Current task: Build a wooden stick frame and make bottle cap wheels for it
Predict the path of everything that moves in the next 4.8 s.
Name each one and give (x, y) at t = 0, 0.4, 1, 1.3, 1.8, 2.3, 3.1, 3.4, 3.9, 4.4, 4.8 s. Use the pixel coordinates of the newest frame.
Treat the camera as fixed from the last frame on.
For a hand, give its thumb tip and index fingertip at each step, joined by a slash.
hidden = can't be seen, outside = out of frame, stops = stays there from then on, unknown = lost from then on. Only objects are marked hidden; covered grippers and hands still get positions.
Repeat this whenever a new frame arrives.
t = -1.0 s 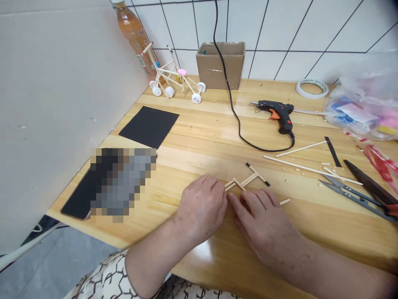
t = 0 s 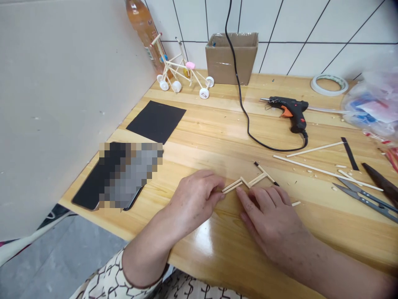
short wooden stick: (232, 189) (233, 188) (233, 188) (234, 188) (234, 187) (233, 187) (233, 187) (232, 188) (233, 188) (238, 188) (240, 197)
left hand: (221, 191)/(225, 194) (223, 192)/(224, 194) (224, 191)/(226, 194) (224, 191)/(225, 193) (225, 194)/(223, 193) (224, 193)/(221, 192) (220, 194)/(222, 191) (219, 191)/(221, 192) (223, 191)/(223, 191) (232, 193)/(229, 198) (234, 197)/(229, 204)
right hand: (246, 211)/(238, 190) (254, 204)/(249, 184) (254, 202)/(250, 185) (253, 202)/(250, 185) (252, 202)/(250, 185) (249, 207)/(240, 188) (243, 207)/(234, 189) (243, 207)/(235, 190) (245, 206)/(235, 188) (271, 204)/(259, 195) (264, 202)/(255, 193)

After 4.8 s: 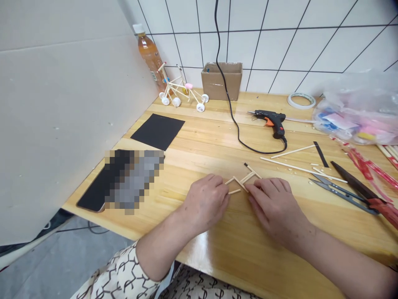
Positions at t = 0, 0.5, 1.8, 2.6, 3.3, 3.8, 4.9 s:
short wooden stick: (233, 192) (240, 196) stops
left hand: (228, 192)/(224, 199) (235, 197)/(231, 203) (234, 196)/(232, 202) (234, 198)/(233, 203) (234, 198)/(233, 203) (234, 199)/(234, 202) (235, 201)/(232, 202)

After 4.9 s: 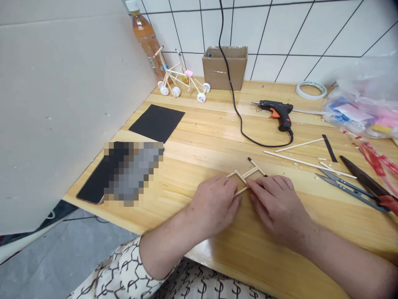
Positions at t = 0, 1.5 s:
left hand: (236, 196)/(233, 197) (207, 188)/(210, 193)
right hand: (255, 195)/(246, 184) (284, 177)/(276, 173)

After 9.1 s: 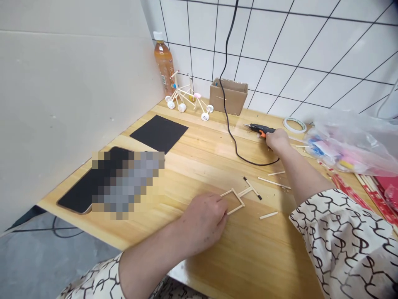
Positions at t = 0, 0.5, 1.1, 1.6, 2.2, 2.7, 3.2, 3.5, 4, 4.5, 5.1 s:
right hand: (264, 132)/(268, 131) (254, 176)/(254, 178) (245, 194)/(242, 195) stops

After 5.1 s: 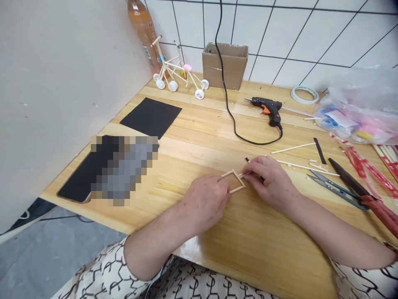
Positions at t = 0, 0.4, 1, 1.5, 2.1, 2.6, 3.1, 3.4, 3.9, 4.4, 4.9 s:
left hand: (227, 191)/(226, 196) (222, 194)/(222, 196) (220, 192)/(222, 198) (220, 192)/(223, 197) (219, 192)/(222, 198) (219, 192)/(223, 199) (215, 192)/(220, 197) (211, 179)/(214, 181) (238, 203)/(241, 206) (283, 258)/(280, 252) (273, 225)/(276, 220)
right hand: (246, 174)/(242, 176) (247, 174)/(243, 176) (246, 174)/(242, 176) (246, 174)/(242, 176) (246, 173)/(242, 176) (246, 174)/(242, 176) (247, 174)/(242, 176) (249, 172)/(244, 173) (300, 174)/(295, 176) (283, 195)/(275, 194) (282, 202)/(279, 207)

